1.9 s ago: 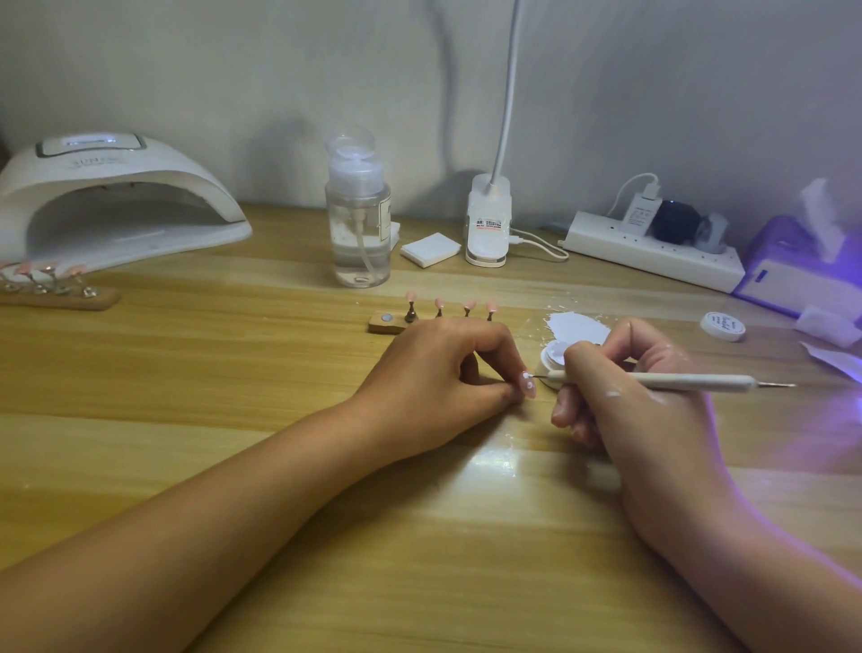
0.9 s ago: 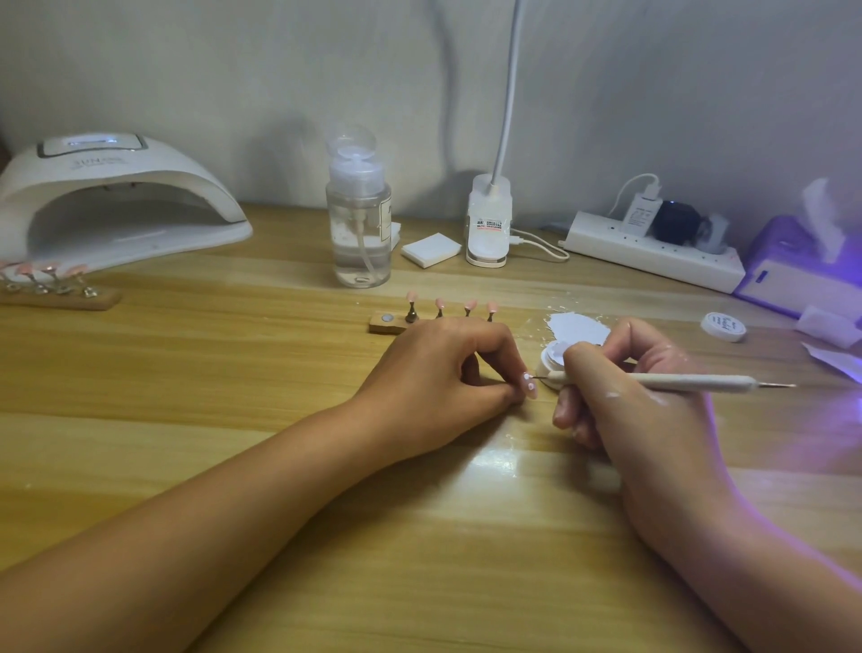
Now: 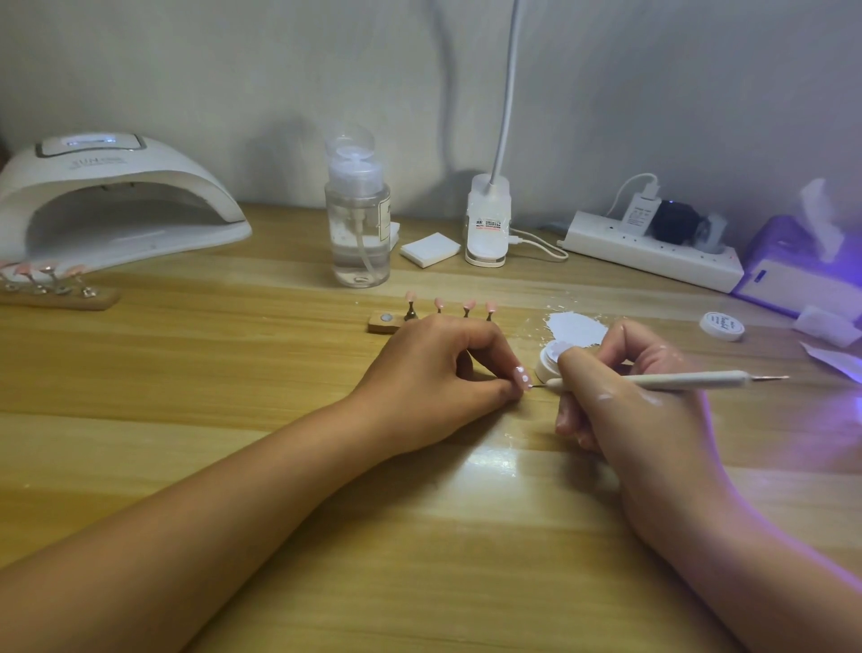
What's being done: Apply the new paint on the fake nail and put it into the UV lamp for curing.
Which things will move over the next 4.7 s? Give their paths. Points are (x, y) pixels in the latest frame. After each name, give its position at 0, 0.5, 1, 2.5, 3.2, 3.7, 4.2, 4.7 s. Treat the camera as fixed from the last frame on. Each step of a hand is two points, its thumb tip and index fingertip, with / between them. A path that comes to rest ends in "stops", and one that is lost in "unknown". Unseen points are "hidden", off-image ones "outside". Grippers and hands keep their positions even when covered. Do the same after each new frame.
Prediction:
white dotting tool: (656, 381) (655, 380) (657, 382) (656, 379) (666, 382) (657, 381) (662, 383) (705, 379)
pink fake nail on metal stand: (521, 378) (523, 379) (523, 379) (523, 379) (524, 383) (526, 385) (523, 382) (513, 349)
left hand: (517, 386)/(523, 382) (517, 384)/(524, 382) (517, 385)/(525, 383) (518, 386)/(524, 382) (515, 389)/(521, 386) (517, 391)/(518, 387) (519, 388)/(522, 386) (502, 359)/(515, 356)
right hand: (560, 367)/(589, 385) (558, 363)/(589, 387) (563, 366)/(589, 388) (561, 364)/(592, 387) (571, 369)/(597, 386) (557, 357)/(597, 378) (567, 368)/(595, 387) (608, 335)/(644, 366)

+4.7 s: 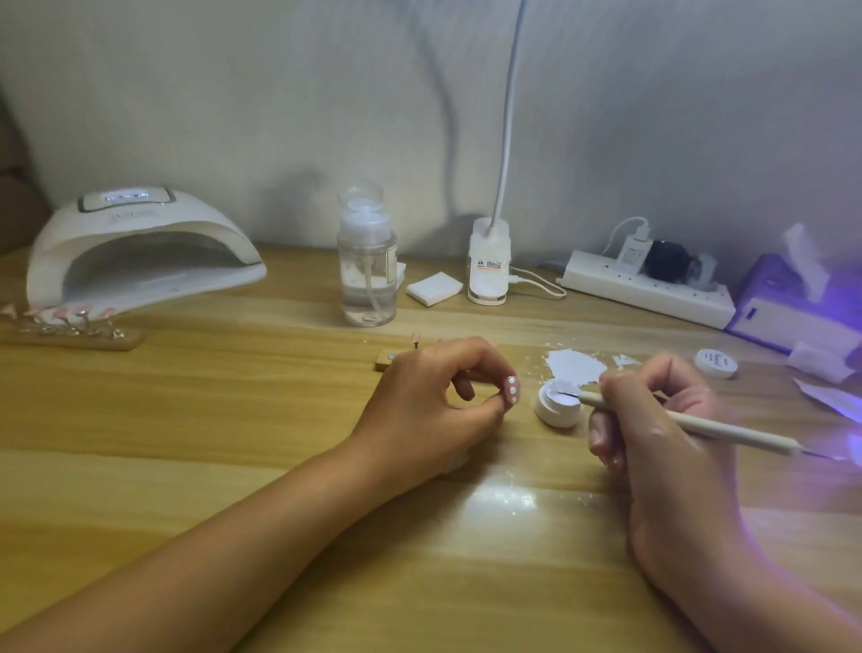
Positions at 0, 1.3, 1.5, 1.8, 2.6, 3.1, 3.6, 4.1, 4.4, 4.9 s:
white dotting tool: (690, 423) (634, 425) (630, 426) (628, 426) (639, 426) (640, 426) (640, 427) (639, 428) (633, 428) (628, 427)
pink fake nail on metal stand: (512, 390) (508, 422) stops
left hand: (501, 399)/(513, 397) (512, 431)/(509, 424) (512, 432)/(506, 426) (512, 431)/(508, 426) (513, 432)/(511, 428) (516, 434)/(508, 431) (510, 431)/(510, 427) stops
right hand: (600, 378)/(632, 410) (542, 403)/(579, 425) (539, 406)/(576, 426) (539, 409)/(573, 426) (551, 399)/(580, 421) (550, 400)/(579, 422) (549, 407)/(583, 434) (548, 406)/(584, 433) (544, 413)/(577, 433) (539, 408)/(575, 432)

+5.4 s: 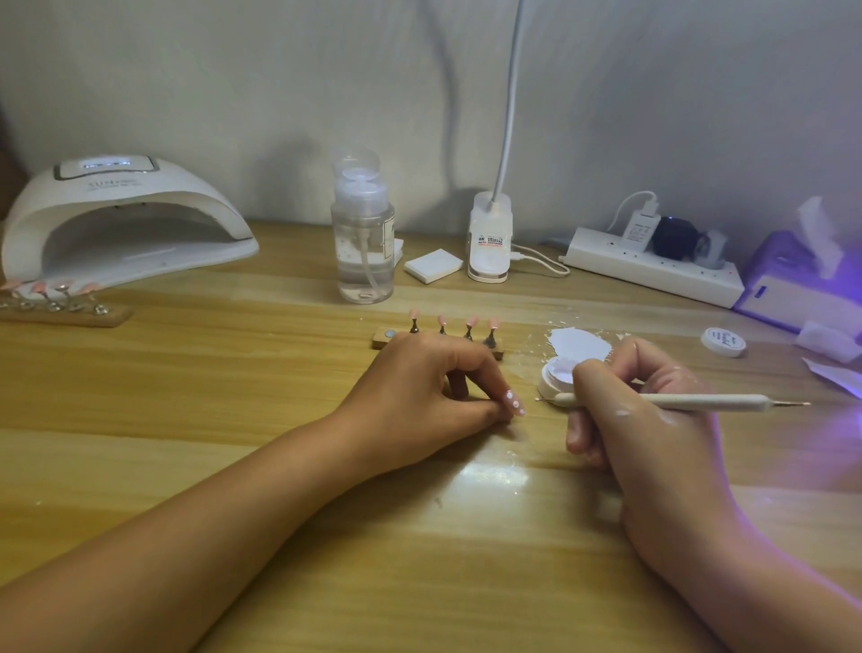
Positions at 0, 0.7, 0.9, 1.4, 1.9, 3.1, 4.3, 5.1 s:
white dotting tool: (669, 401) (644, 403) (652, 402) (695, 402) (690, 407) (685, 401) (656, 382) (691, 329)
pink fake nail on metal stand: (515, 403) (513, 402) (514, 402) (498, 367) (374, 317) (388, 319) stops
pink fake nail on metal stand: (414, 322) (414, 322) (414, 322) (414, 322) (414, 322) (414, 322) (412, 320) (519, 385)
left hand: (511, 409)/(517, 405) (510, 409)/(516, 405) (510, 411)/(516, 405) (491, 375)/(501, 373) (383, 325)/(385, 317) (395, 330)/(406, 325) (425, 326)/(418, 316) (514, 398)/(524, 395)
right hand: (566, 376)/(604, 407) (548, 384)/(586, 410) (557, 378)/(597, 411) (605, 362)/(635, 394) (594, 359)/(627, 403) (598, 343)/(630, 395) (574, 339)/(583, 327) (626, 315)/(625, 330)

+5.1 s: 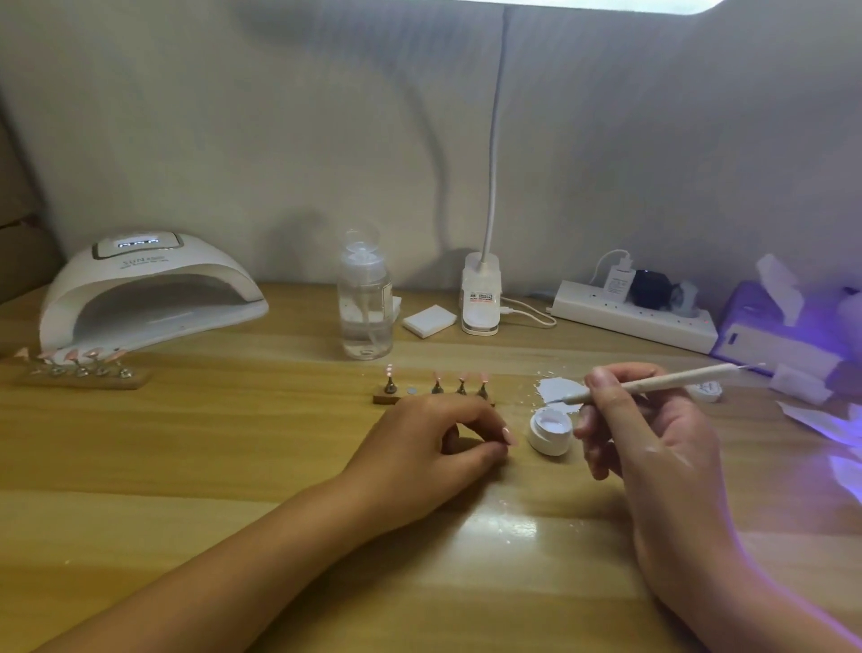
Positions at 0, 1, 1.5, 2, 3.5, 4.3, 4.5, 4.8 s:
white dotting tool: (653, 384) (640, 394) (670, 424) (635, 445) (622, 444) (651, 441) (668, 401) (655, 398)
pink fake nail on metal stand: (506, 436) (529, 463) (517, 445) (512, 450) stops
left hand: (504, 448)/(512, 445) (530, 474)/(538, 468) (512, 456)/(524, 457) (506, 458)/(520, 458) (502, 457)/(517, 459) (508, 455)/(517, 457) (502, 451)/(516, 450) (509, 454)/(515, 456)
right hand: (598, 371)/(596, 385) (589, 371)/(604, 404) (596, 362)/(615, 386) (543, 419)/(574, 440) (534, 427)/(563, 446) (568, 375)/(599, 400) (608, 355)/(596, 385) (603, 355)/(612, 382)

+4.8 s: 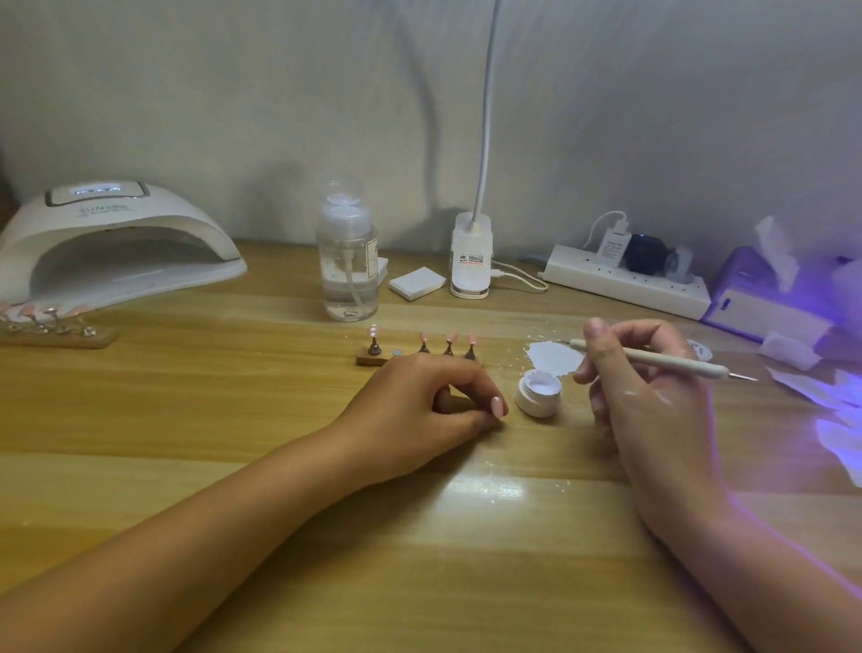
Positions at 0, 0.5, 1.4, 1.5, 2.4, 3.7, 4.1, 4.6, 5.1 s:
white dotting tool: (649, 358) (621, 365) (665, 363) (671, 358) (613, 405) (615, 405) (611, 405) (612, 405) (628, 405)
right hand: (597, 315)/(605, 342) (571, 348)/(595, 380) (625, 308)/(622, 339) (621, 301)/(619, 318) (522, 384)/(551, 403) (518, 391)/(551, 412) (522, 392)/(547, 410) (521, 389)/(552, 413) (535, 387)/(579, 425)

